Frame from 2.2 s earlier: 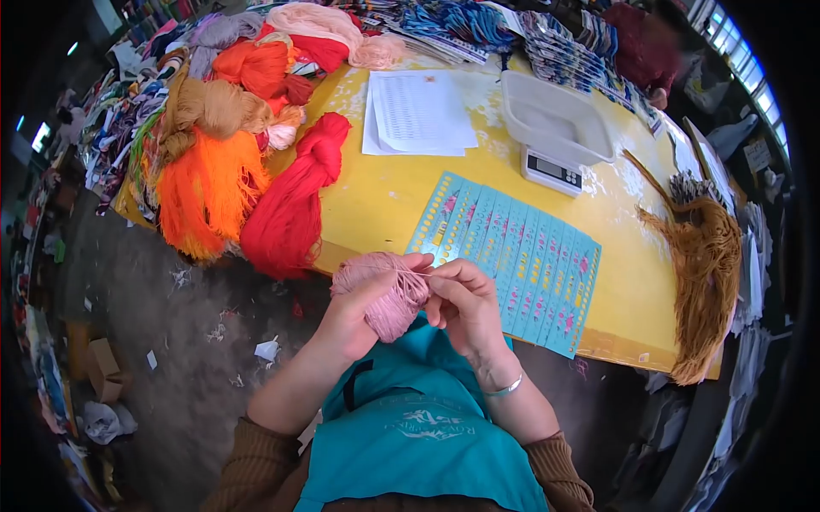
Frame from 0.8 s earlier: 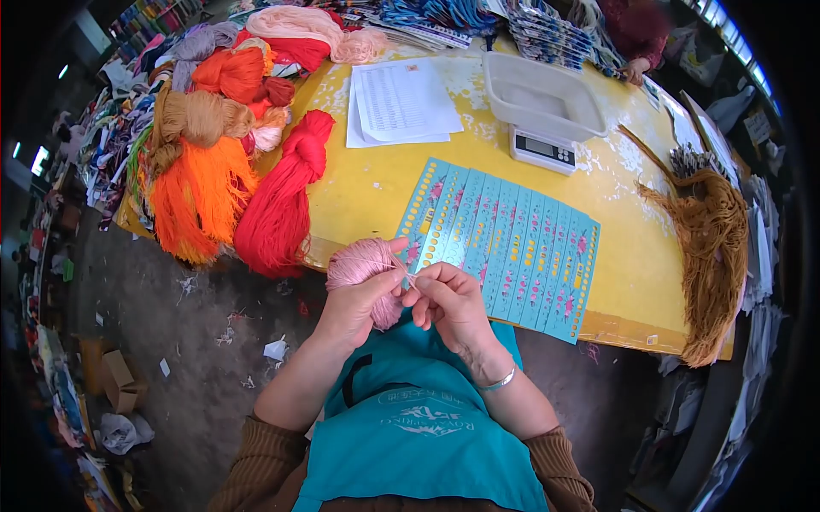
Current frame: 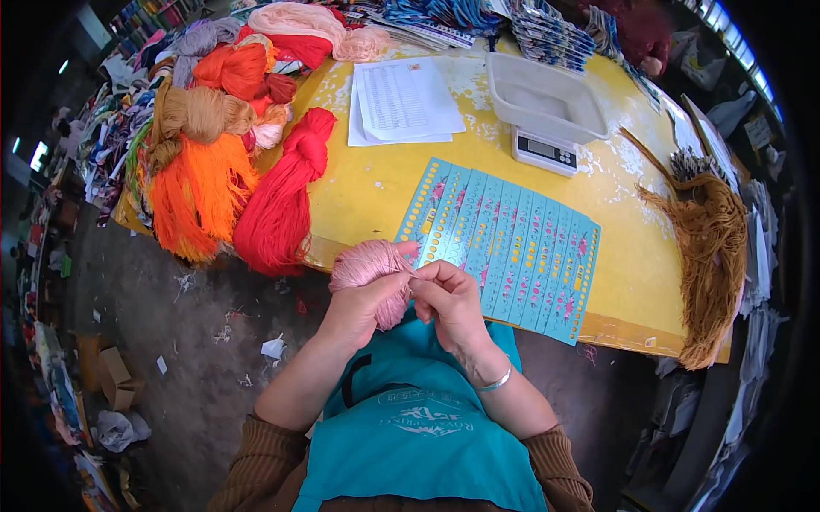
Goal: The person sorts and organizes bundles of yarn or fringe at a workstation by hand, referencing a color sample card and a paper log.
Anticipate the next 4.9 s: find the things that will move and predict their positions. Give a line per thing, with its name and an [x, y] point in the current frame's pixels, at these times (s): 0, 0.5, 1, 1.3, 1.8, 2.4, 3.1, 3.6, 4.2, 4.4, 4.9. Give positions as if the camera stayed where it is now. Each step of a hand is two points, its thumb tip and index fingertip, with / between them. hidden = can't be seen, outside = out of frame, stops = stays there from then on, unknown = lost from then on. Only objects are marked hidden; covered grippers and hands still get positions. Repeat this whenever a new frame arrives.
left hand: [403, 275]/[408, 247] [406, 278]/[409, 248] [403, 278]/[407, 250] [391, 277]/[400, 257] [364, 252]/[404, 239] [398, 266]/[404, 235] [397, 259]/[401, 233] [398, 260]/[401, 235] stops
right hand: [414, 281]/[414, 281] [417, 280]/[421, 280] [422, 274]/[424, 275] [420, 278]/[419, 279] [407, 273]/[399, 262] [416, 267]/[411, 268] [421, 267]/[414, 269] [424, 265]/[417, 269] [421, 269]/[415, 271] [413, 275]/[412, 275] [422, 270]/[423, 270]

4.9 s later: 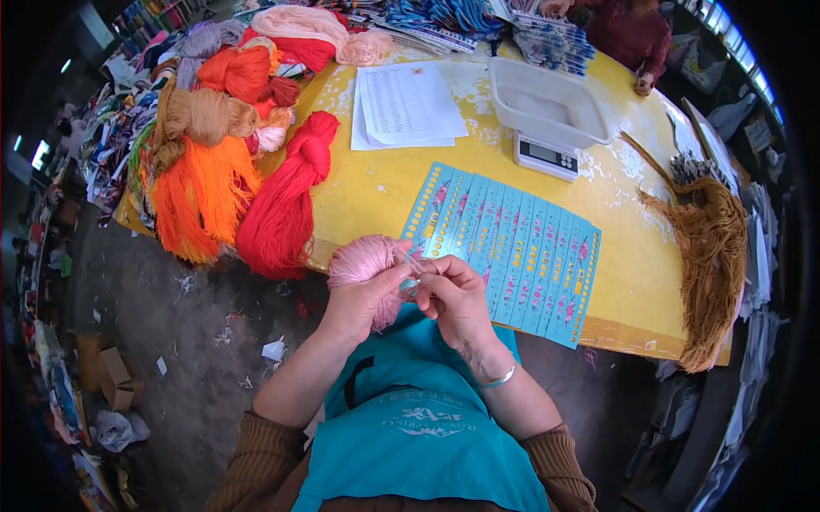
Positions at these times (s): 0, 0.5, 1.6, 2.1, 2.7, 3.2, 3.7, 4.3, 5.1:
large pink yarn skein: [366, 269] [366, 269] [374, 283] [366, 279] [276, 308] [203, 354] [272, 261] [370, 202] [374, 217]
thin bunch of pink strands: hidden hidden hidden hidden [387, 280] [662, 214] [582, 236] [556, 222] [551, 232]
left hand: [405, 268]/[406, 244] [406, 272]/[407, 243] [391, 265]/[418, 253] [395, 267]/[411, 262] [201, 277]/[201, 297] [114, 343]/[119, 348] [333, 208]/[343, 198] [423, 170]/[420, 182] [430, 168]/[432, 170]
right hand: [425, 274]/[426, 274] [421, 276]/[424, 276] [414, 271]/[412, 274] [419, 273]/[421, 274] [454, 270]/[454, 280] [772, 173]/[769, 171] [522, 162]/[512, 117] [425, 196]/[424, 168] [447, 164]/[451, 168]

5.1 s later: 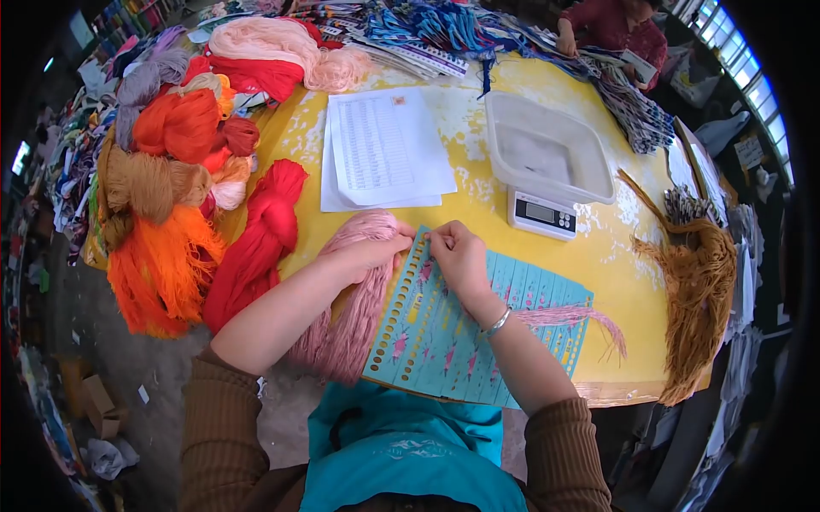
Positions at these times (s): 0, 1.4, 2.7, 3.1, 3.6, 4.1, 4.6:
large pink yarn skein: [351, 297] [359, 295] [306, 275] [299, 257] [313, 257] [321, 268] [337, 283]
thin bunch of pink strands: [545, 316] [541, 294] [380, 223] [317, 248] stops
white paper log sheets: [384, 148] [384, 148] [384, 148] [384, 148] [371, 141] [538, 158] [533, 132]
left hand: [413, 240]/[416, 237] [428, 228]/[429, 253] [341, 189]/[349, 199] [321, 169]/[324, 175] [338, 174]/[340, 167] [357, 188]/[358, 179] [366, 208]/[369, 200]
right hand: [434, 235]/[439, 239] [422, 227]/[435, 224] [429, 242]/[426, 246] [440, 177]/[452, 174] [413, 170]/[424, 169] [563, 223]/[567, 211] [549, 192]/[550, 185]

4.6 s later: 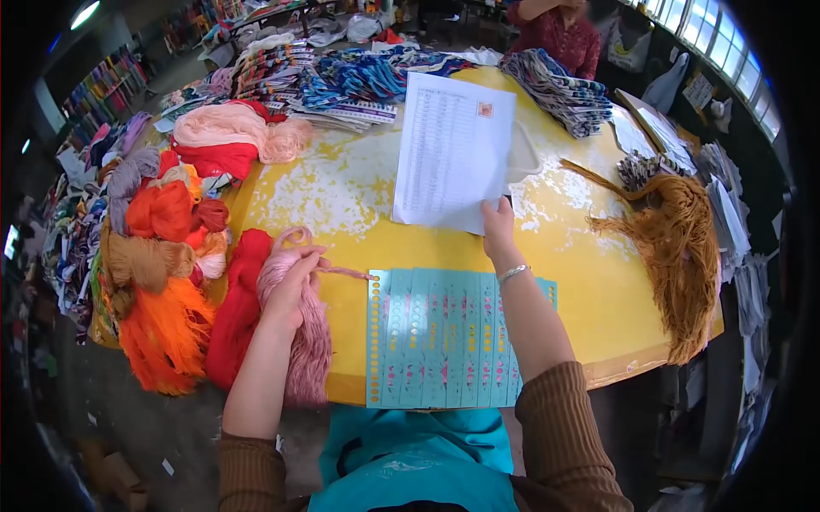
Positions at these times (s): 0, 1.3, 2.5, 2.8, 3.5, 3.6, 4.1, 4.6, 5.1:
large pink yarn skein: [305, 320] [394, 449] [343, 400] [262, 397] [270, 361] [270, 361] [253, 345] [234, 460] [328, 430]
white paper log sheets: [454, 154] [467, 199] stops
left hand: [315, 255]/[318, 249] [479, 462]/[475, 450] [387, 384]/[373, 381] [254, 323]/[263, 320] [264, 278]/[266, 284] [264, 281]/[269, 285] [285, 321]/[289, 329] [201, 418]/[218, 405] [321, 413]/[359, 384]
right hand: [484, 202]/[485, 196] [402, 203]/[396, 197] [350, 281]/[346, 283] [305, 362]/[307, 365] [249, 510]/[255, 506] [244, 500]/[251, 497] [260, 433]/[266, 427] [359, 429]/[363, 426] [363, 416]/[361, 412]

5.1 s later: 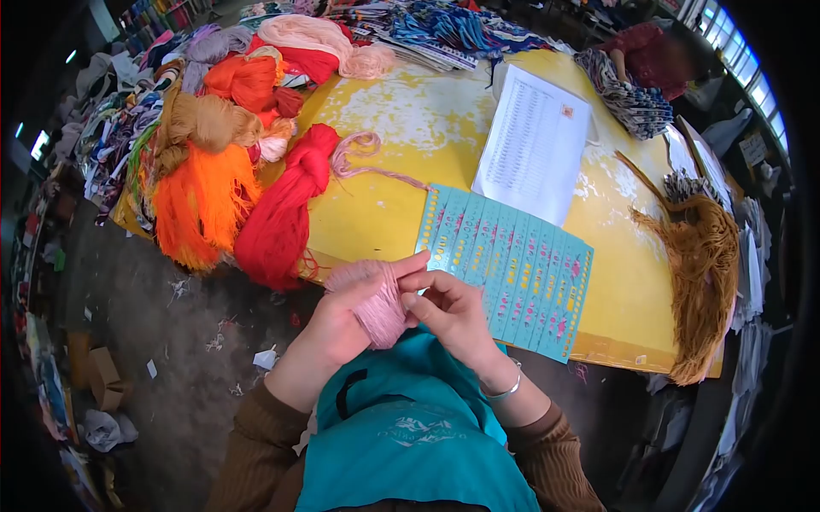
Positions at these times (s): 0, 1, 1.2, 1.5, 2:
large pink yarn skein: [372, 300] [383, 286] [380, 285] [375, 285] [383, 298]
left hand: [376, 272]/[416, 260] [417, 283]/[426, 262] [416, 284]/[425, 261] [411, 283]/[421, 262] [392, 269]/[428, 259]
right hand: [409, 296]/[407, 294] [446, 281]/[440, 283] [441, 281]/[437, 285] [428, 290]/[425, 296] [414, 284]/[415, 286]

